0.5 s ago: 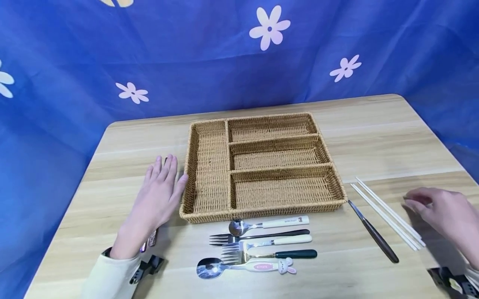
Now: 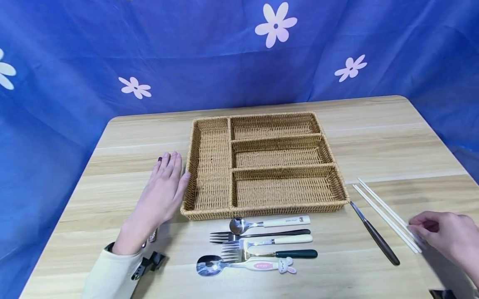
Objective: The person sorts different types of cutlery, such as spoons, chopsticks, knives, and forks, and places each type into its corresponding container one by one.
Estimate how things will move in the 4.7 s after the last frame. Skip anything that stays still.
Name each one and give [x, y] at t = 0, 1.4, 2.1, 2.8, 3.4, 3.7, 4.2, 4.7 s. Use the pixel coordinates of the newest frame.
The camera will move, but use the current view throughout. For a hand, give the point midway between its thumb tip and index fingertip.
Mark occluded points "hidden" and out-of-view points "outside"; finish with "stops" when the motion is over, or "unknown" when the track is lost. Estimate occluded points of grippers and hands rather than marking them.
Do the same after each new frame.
white chopstick: [391, 211] [391, 210] [393, 196] [344, 167] [295, 177] [281, 185] [277, 182] [278, 182]
left hand: [169, 164] [177, 167] [180, 168] stops
right hand: [400, 226] [400, 226] [404, 217] [360, 180] [313, 182] [297, 188] [291, 182] [290, 181]

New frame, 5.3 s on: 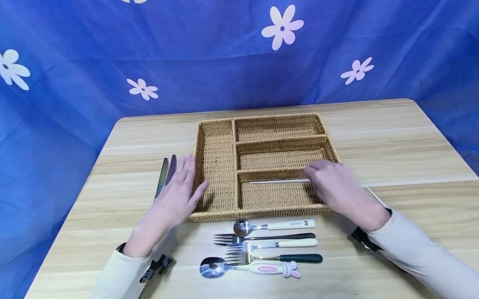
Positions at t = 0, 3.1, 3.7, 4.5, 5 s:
white chopstick: hidden [396, 198] [377, 177] [330, 177] [310, 180]
left hand: [187, 169] [193, 163] stops
right hand: [306, 179] [407, 214] [391, 192] [344, 183] [324, 184]

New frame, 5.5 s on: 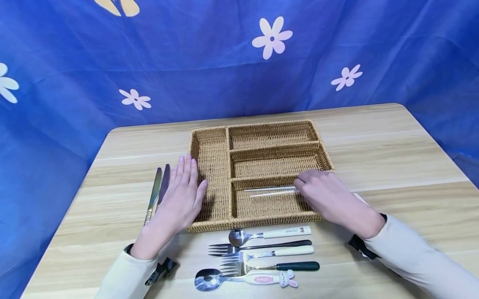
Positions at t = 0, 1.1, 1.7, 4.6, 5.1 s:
right hand: [292, 191] [289, 193] [289, 186] [407, 246] unknown

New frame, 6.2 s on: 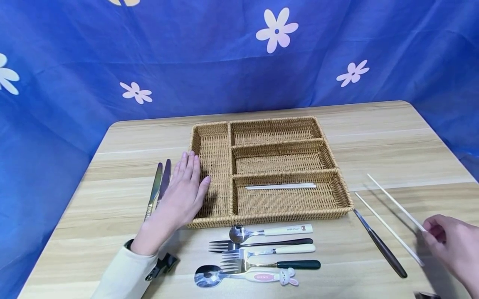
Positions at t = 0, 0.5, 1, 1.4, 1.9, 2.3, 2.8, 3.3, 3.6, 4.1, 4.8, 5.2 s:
white chopstick: [400, 207] [395, 199] [366, 188] [328, 177] [293, 184] [283, 190] stops
left hand: [189, 167] [189, 166] [195, 166] [200, 168] unknown
right hand: [417, 234] [411, 227] [385, 210] [349, 193] [317, 190] [301, 188] [299, 187] [302, 188] [314, 185] [382, 209] [393, 241] [393, 245]

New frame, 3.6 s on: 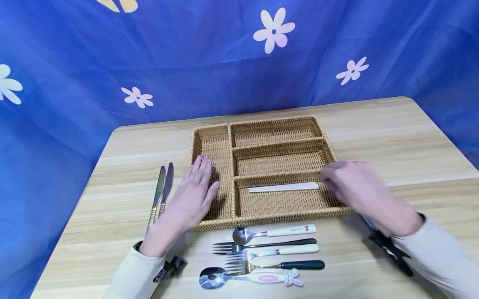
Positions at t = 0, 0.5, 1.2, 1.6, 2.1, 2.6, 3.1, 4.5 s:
white chopstick: [392, 225] [392, 225] [392, 225] [390, 223] [392, 218] [396, 199] [346, 180] [287, 191]
right hand: [317, 184] [385, 207] [398, 238] [398, 242] [401, 238] [411, 221] [368, 196] [301, 192]

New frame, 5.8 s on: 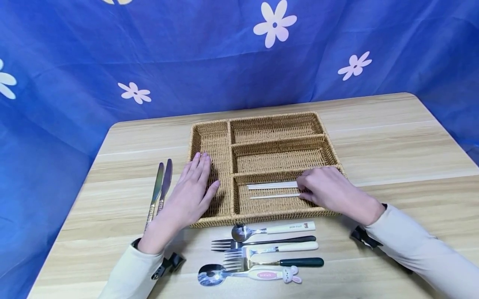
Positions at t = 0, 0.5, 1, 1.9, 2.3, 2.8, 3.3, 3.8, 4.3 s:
dark-handled fork: [374, 227] [374, 227] [374, 227] [377, 209] [378, 189] [368, 172] [341, 156] [317, 150] [299, 148]
right hand: [290, 196] [335, 181] [372, 231] [379, 230] [380, 211] [374, 191] [350, 168] [328, 159] [309, 151]

